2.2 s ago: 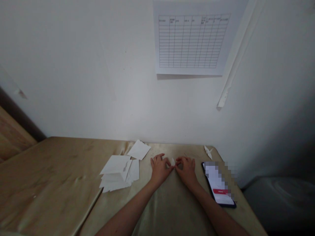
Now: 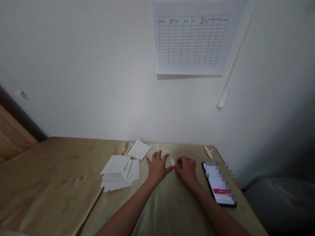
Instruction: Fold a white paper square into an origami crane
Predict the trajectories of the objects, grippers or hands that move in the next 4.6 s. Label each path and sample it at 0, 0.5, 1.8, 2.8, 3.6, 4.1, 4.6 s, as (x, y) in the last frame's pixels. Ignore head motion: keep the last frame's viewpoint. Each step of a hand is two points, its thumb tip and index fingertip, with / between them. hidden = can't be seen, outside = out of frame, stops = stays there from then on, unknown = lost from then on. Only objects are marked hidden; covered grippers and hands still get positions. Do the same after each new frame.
left hand: (173, 167)/(169, 155) (173, 168)/(174, 166) (173, 167)/(172, 157) (172, 167)/(173, 157) (172, 167)/(174, 161) (172, 166)/(173, 165) (171, 166)/(173, 165)

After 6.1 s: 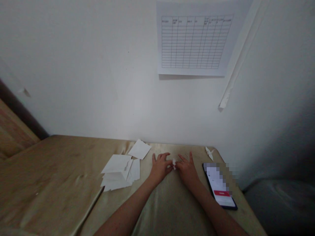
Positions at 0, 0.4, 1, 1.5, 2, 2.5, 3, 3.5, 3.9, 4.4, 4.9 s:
left hand: (172, 169)/(173, 166) (172, 169)/(174, 166) (171, 168)/(173, 166) (173, 168)/(173, 167) (173, 168)/(174, 167) (173, 168)/(173, 168) (174, 171)/(175, 168) (170, 166)/(172, 160) (170, 164)/(170, 164) (170, 162)/(170, 158) (171, 165)/(171, 164)
right hand: (179, 166)/(174, 168) (179, 165)/(174, 167) (178, 169)/(175, 168) (176, 166)/(176, 167) (177, 167)/(176, 167) (177, 167)/(178, 166) (179, 165)/(177, 163) (177, 166)/(175, 165) (176, 167)/(174, 165) (180, 164)/(180, 164) (176, 166)/(175, 167)

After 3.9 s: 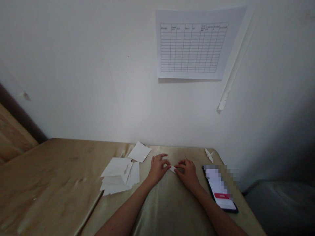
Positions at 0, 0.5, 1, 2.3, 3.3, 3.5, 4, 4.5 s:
left hand: (170, 167)/(170, 166) (170, 164)/(170, 161) (171, 168)/(171, 167) (172, 171)/(172, 166) (172, 171)/(173, 170) stops

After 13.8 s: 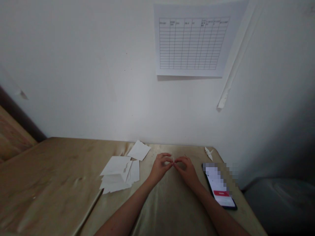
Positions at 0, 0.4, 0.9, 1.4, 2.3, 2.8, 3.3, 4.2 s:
white origami paper piece: (174, 161) (174, 163) (174, 166) (176, 166) (175, 171) (175, 173) (176, 172) (179, 171)
left hand: (173, 164)/(173, 163) (174, 165)/(174, 164) (174, 168)/(174, 167) (175, 166)/(176, 165) (176, 168)/(176, 167) (176, 168)/(177, 169) (175, 165)/(173, 166) (177, 169)/(176, 167)
right hand: (175, 164)/(175, 163) (176, 164)/(175, 163) (176, 166)/(175, 167) (177, 166)/(177, 166) (178, 168)/(178, 168) (178, 169)/(177, 169) (176, 166)/(176, 166) (179, 165)/(177, 166)

